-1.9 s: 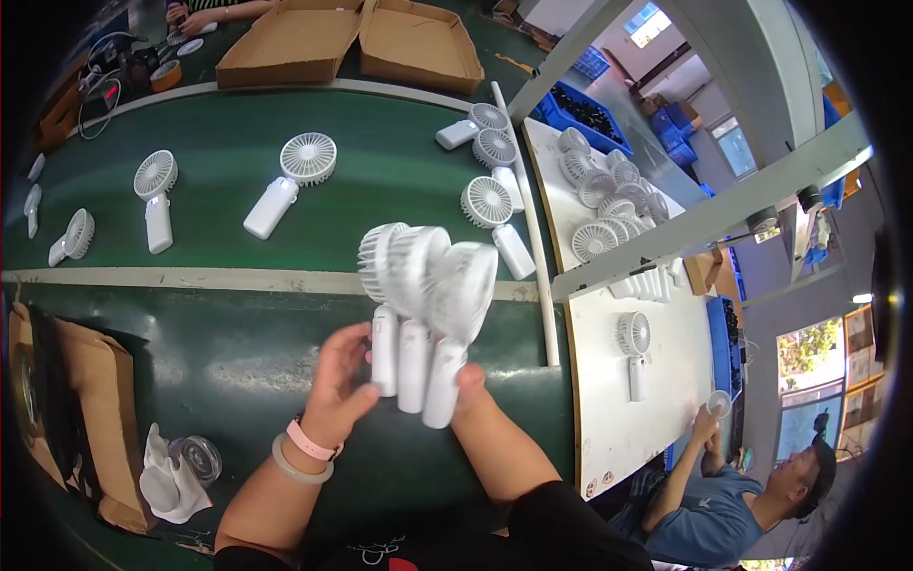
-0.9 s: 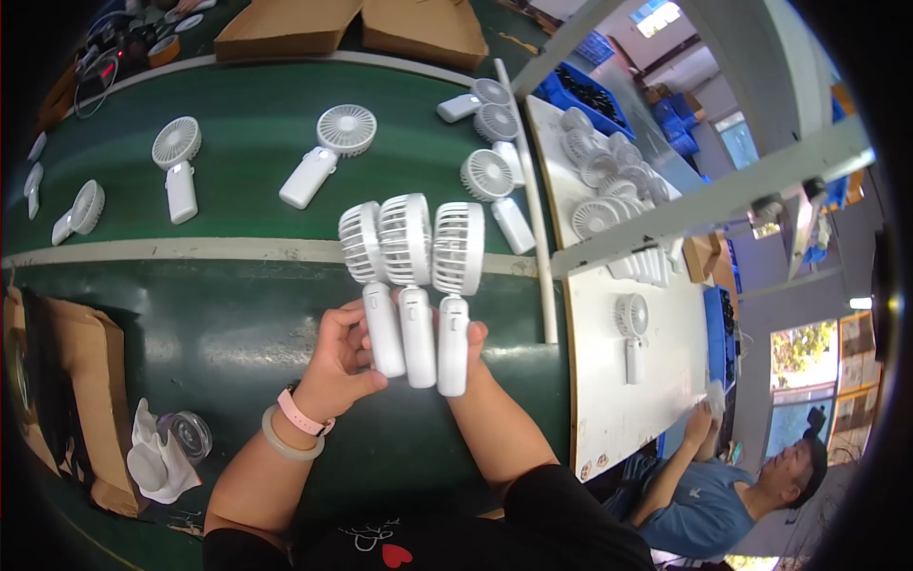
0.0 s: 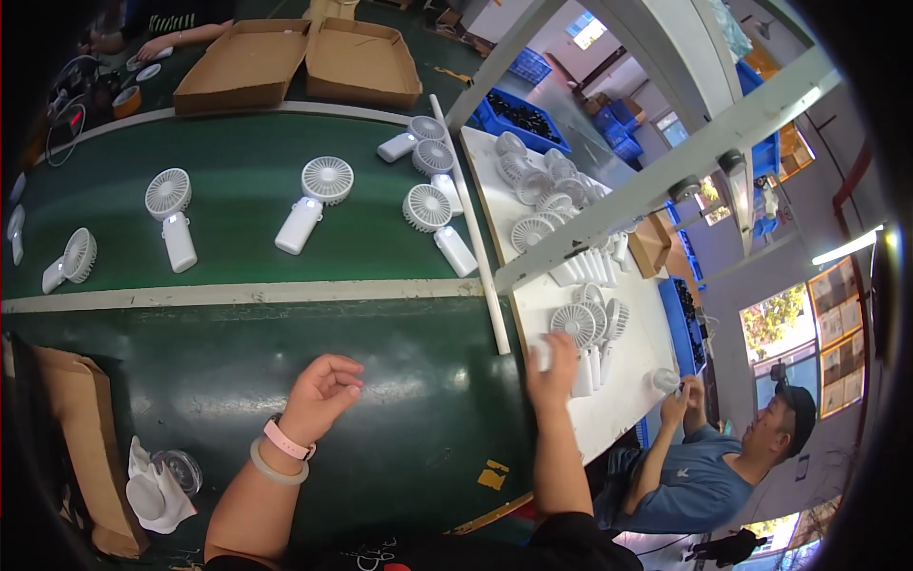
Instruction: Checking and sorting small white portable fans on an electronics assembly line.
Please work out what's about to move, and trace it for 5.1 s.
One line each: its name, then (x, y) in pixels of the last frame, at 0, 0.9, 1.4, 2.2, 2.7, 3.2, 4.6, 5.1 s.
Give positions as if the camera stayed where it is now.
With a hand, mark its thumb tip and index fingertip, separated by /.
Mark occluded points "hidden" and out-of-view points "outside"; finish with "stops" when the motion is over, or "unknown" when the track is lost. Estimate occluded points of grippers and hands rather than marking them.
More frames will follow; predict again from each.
white portable fan: (317, 198) (317, 198) (317, 198) (366, 190) (330, 306) (329, 311) (338, 312) (320, 320)
left hand: (357, 392)/(354, 371) (379, 416)/(387, 399) (375, 415)/(375, 404) (371, 416)/(379, 401) (336, 378)/(309, 332) (348, 388)/(320, 335) (346, 387)/(321, 342) (356, 396)/(332, 343)
right hand: (533, 351)/(545, 336) (327, 507)/(298, 444) (328, 474)/(291, 430) (355, 227)/(368, 210) (378, 374)/(348, 316) (371, 328)/(328, 337) (352, 349)/(342, 328) (365, 335)/(344, 328)

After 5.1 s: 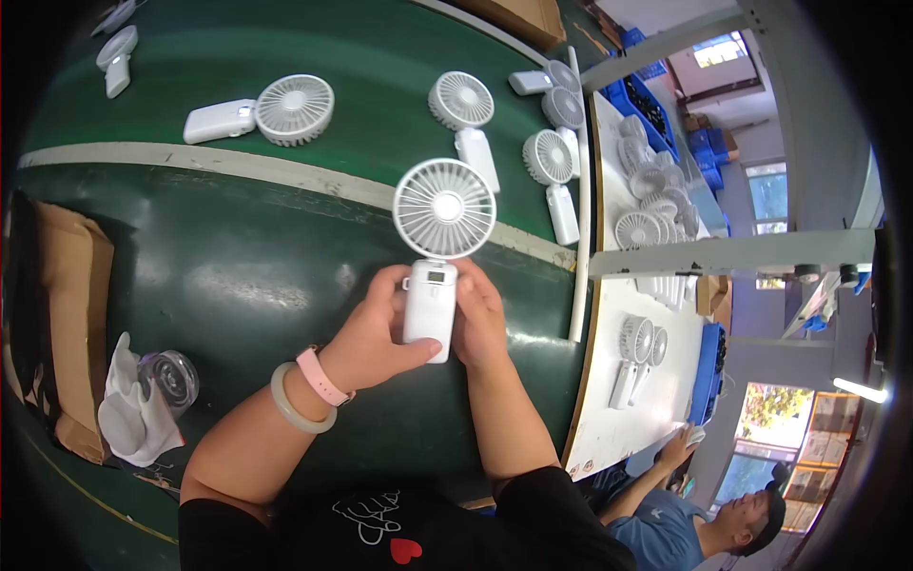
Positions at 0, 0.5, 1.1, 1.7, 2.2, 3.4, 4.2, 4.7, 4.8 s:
white portable fan: (439, 250) (439, 256) (366, 226) (375, 236) (383, 235) (400, 238) (342, 214) (348, 220) (353, 223)
white portable fan: (468, 121) (468, 121) (512, 193) (500, 244) (509, 242) (474, 242) (404, 190) (416, 202) (423, 207)
white portable fan: (268, 113) (268, 113) (268, 113) (268, 113) (268, 113) (268, 113) (483, 147) (487, 164) (491, 210)
left hand: (434, 345)/(421, 274) (423, 354)/(433, 267) (411, 310)/(404, 274) (399, 321)/(395, 284) (397, 322)/(393, 280) (389, 318)/(414, 258) (350, 299)/(380, 235) stops
right hand: (465, 277)/(438, 260) (376, 214)/(370, 194) (523, 246)/(489, 222) (479, 283)/(452, 256) (461, 283)/(449, 257) (417, 321)/(437, 256) (435, 160)/(446, 148) (501, 222)/(476, 204) (515, 275)/(464, 244)

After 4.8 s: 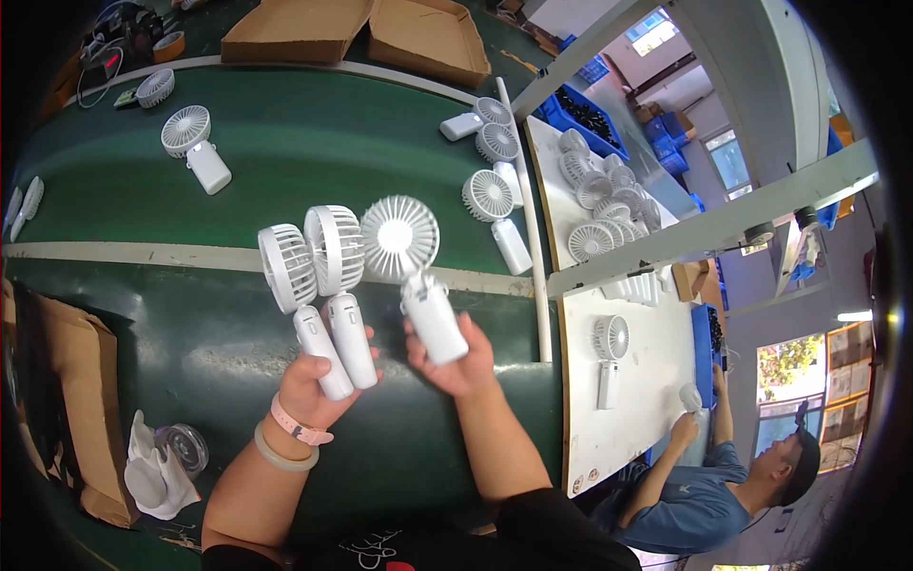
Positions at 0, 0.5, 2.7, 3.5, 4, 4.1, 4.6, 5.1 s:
white portable fan: (301, 303) (325, 305) (347, 319) (402, 301) (411, 305) (431, 326) (640, 366) (657, 374)
white portable fan: (341, 285) (357, 297) (376, 304) (444, 297) (443, 298) (451, 311) (622, 362) (639, 353)
white portable fan: (414, 268) (433, 290) (420, 294) (475, 318) (474, 317) (480, 328) (604, 374) (617, 360)
white portable fan: (194, 144) (194, 144) (194, 144) (194, 144) (194, 144) (194, 144) (194, 144) (380, 139)
left hand: (323, 365)/(341, 303) (332, 381)/(351, 313) (369, 398)/(370, 320) (398, 391)/(388, 323) (400, 390)/(405, 376) (398, 389)/(400, 385) (389, 373)/(400, 368) (397, 388)/(404, 372)
right hand: (466, 315)/(418, 296) (461, 318)/(413, 297) (409, 334)/(403, 305) (490, 347)/(420, 305) (483, 349)/(422, 308) (488, 368)/(442, 325) (597, 395)/(630, 375) (411, 227)/(421, 198)

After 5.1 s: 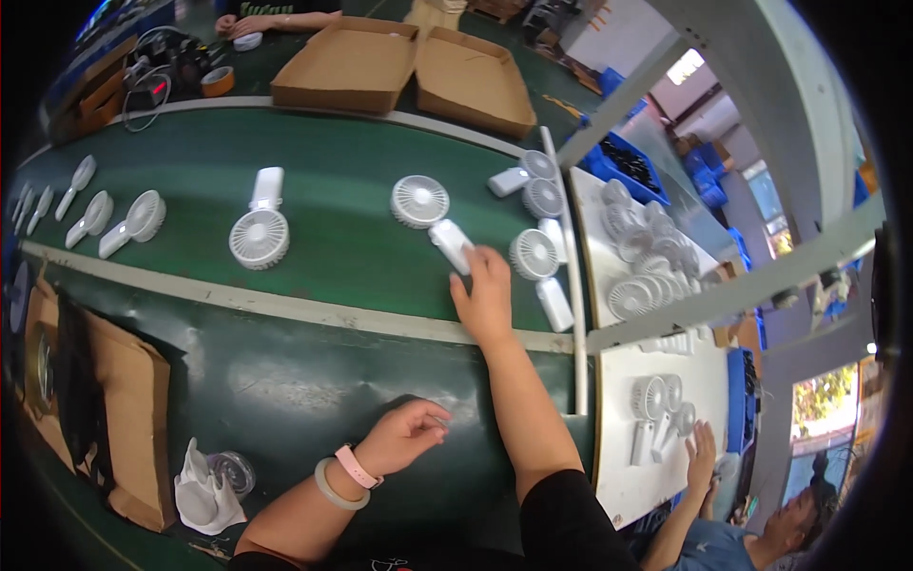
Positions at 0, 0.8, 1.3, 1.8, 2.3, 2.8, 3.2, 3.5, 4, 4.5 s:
white portable fan: (434, 218) (453, 343) (467, 341) (469, 342) (440, 356) (426, 402) (401, 387) (404, 383) (418, 393) (417, 373)
white portable fan: (261, 226) (261, 226) (261, 226) (261, 226) (261, 226) (261, 226) (328, 235) (340, 239) (473, 300) (482, 328)
left hand: (439, 433)/(446, 418) (424, 422)/(415, 383) (426, 419)/(410, 365) (428, 427)/(416, 370) (421, 418)/(408, 373) (424, 454)/(426, 409) (414, 452)/(414, 406) (416, 454)/(416, 410) (407, 432)/(406, 396) (408, 418)/(408, 386)
right hand: (457, 283)/(467, 256) (479, 354)/(428, 340) (446, 366)/(435, 344) (448, 370)/(433, 350) (424, 387)/(417, 360) (403, 323)/(413, 272) (360, 259)/(365, 209) (364, 263)/(367, 216) (476, 336)/(450, 320) (475, 382)/(454, 345)

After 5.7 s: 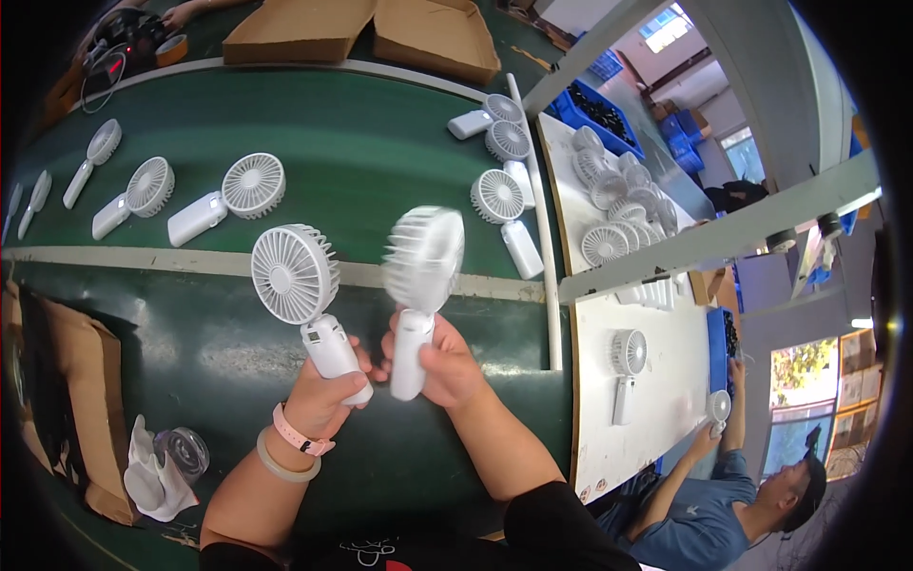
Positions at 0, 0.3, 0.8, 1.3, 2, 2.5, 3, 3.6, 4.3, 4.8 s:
white portable fan: (311, 308) (309, 307) (314, 312) (315, 308) (321, 305) (319, 310) (303, 307) (296, 311) (291, 312) (287, 312)
white portable fan: (419, 297) (400, 293) (409, 293) (414, 291) (406, 295) (359, 301) (346, 300) (340, 303) (331, 304) (319, 302)
white portable fan: (505, 216) (505, 216) (505, 216) (505, 216) (505, 216) (502, 215) (497, 216) (425, 276) (438, 271) (440, 273)
left hand: (361, 378)/(351, 341) (353, 374)/(350, 338) (363, 381)/(352, 336) (356, 373)/(351, 328) (348, 372)/(356, 318) (336, 375)/(350, 320) (326, 369)/(337, 314) (319, 374)/(331, 317) (315, 376)/(329, 318) (308, 379)/(328, 316)
right hand: (433, 334)/(401, 308) (398, 336)/(387, 307) (398, 335)/(393, 304) (401, 327)/(400, 296) (393, 326)/(397, 303) (497, 252)/(519, 223) (491, 252)/(485, 236) (413, 339)/(403, 302) (435, 332)/(409, 289) (475, 307)/(418, 282)

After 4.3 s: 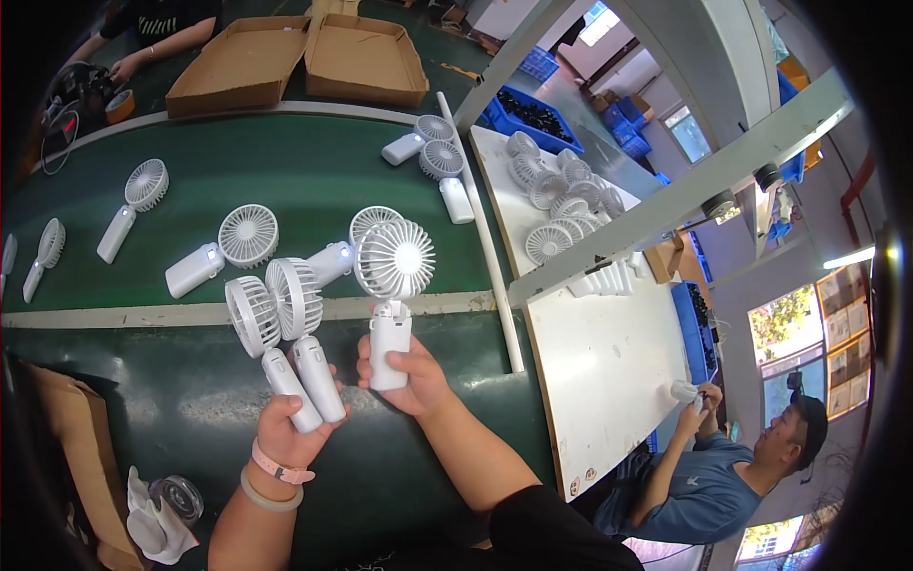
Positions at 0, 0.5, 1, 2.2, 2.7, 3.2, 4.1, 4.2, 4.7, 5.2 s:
white portable fan: (268, 348) (265, 348) (259, 349) (237, 362) (235, 372) (215, 380) (308, 327) (307, 326) (391, 345) (622, 359)
white portable fan: (302, 333) (300, 333) (294, 334) (280, 345) (282, 362) (258, 373) (349, 332) (348, 333) (423, 364) (605, 367)
white portable fan: (392, 294) (393, 295) (360, 315) (340, 318) (313, 340) (300, 348) (384, 349) (384, 348) (456, 411) (589, 391)
left hand: (297, 402)/(303, 350) (292, 406)/(302, 348) (290, 405)/(295, 349) (280, 429)/(295, 359) (271, 448)/(305, 377) (258, 453)/(292, 369) (335, 436)/(305, 372) (335, 436)/(304, 371) (329, 427)/(325, 391) (321, 410)/(318, 390)
right hand: (398, 349)/(370, 314) (431, 322)/(377, 307) (364, 352)/(359, 322) (339, 370)/(345, 326) (341, 382)/(329, 345) (329, 424)/(320, 363) (413, 377)/(324, 341) (414, 375)/(322, 340) (446, 452)/(416, 379) (582, 411)/(618, 383)

